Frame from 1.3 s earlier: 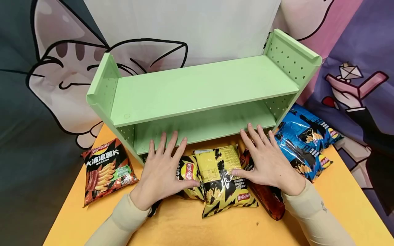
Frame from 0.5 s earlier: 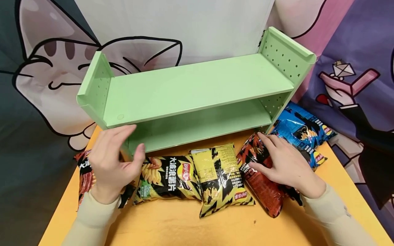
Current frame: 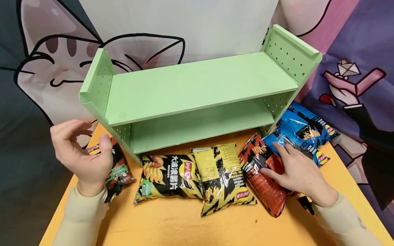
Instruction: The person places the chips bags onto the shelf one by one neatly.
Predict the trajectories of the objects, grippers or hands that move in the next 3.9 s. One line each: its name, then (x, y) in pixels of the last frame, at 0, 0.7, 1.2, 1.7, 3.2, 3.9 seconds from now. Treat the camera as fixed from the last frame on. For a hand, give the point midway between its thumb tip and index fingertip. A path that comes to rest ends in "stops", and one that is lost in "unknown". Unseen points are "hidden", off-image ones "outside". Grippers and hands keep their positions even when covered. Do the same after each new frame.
left hand: (90, 128) (112, 120) (115, 120) stops
right hand: (268, 157) (270, 167) (271, 163) (274, 172) (276, 165) (270, 170)

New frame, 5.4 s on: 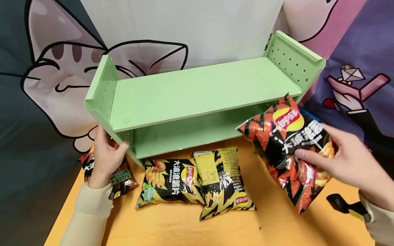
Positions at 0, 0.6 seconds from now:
red and black chips bag: (293, 150) (275, 70)
right hand: (299, 142) (289, 64)

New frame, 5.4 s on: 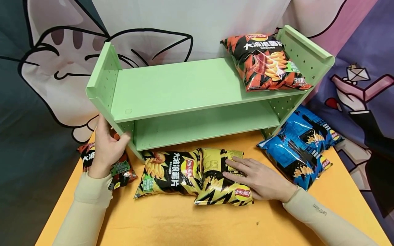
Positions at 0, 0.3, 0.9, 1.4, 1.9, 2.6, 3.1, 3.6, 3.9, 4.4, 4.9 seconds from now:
yellow and black chips bag: (223, 177) (228, 178) (245, 176) (246, 180) (239, 180) (236, 180) (234, 180) (234, 178) (238, 178) (244, 168) (234, 106)
right hand: (236, 177) (244, 173) (270, 175) (263, 166) (252, 164) (248, 169) (243, 173) (243, 176) (248, 181) (257, 158) (243, 103)

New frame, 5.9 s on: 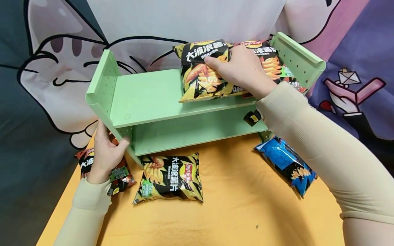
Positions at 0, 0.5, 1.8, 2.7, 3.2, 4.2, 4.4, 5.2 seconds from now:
left hand: (119, 123) (118, 122) (118, 123) (120, 122) (120, 121) (132, 156) (159, 163) (183, 172)
right hand: (217, 63) (215, 71) (271, 87) (282, 117) (275, 121) stops

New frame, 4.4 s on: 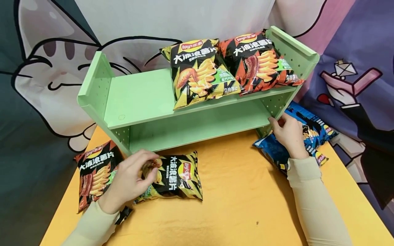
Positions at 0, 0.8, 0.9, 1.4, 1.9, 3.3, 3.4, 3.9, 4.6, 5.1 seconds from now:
yellow and black chips bag: (169, 177) (172, 178) (173, 181) (172, 186) (174, 190) (170, 191) (166, 186) (148, 103) (126, 71) (136, 78)
left hand: (157, 163) (181, 171) (179, 171) (172, 176) (174, 182) (165, 199) (160, 194) (139, 105) (114, 54) (126, 61)

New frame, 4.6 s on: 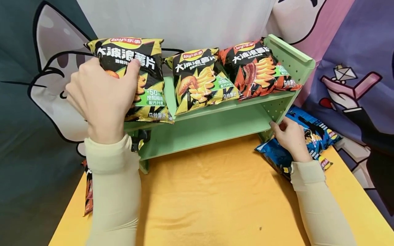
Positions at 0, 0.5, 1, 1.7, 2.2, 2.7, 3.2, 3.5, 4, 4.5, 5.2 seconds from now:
yellow and black chips bag: (131, 80) (140, 86) (144, 90) (145, 93) stops
red and black chips bag: (90, 186) (90, 186) (90, 186) (90, 186) (90, 186) (90, 186) (90, 186) (90, 186) (90, 186) (113, 177) (113, 177)
left hand: (120, 65) (131, 71) (137, 68) (134, 73) (136, 76) (133, 88) (105, 122) (91, 139) (100, 156) (98, 167) (99, 182)

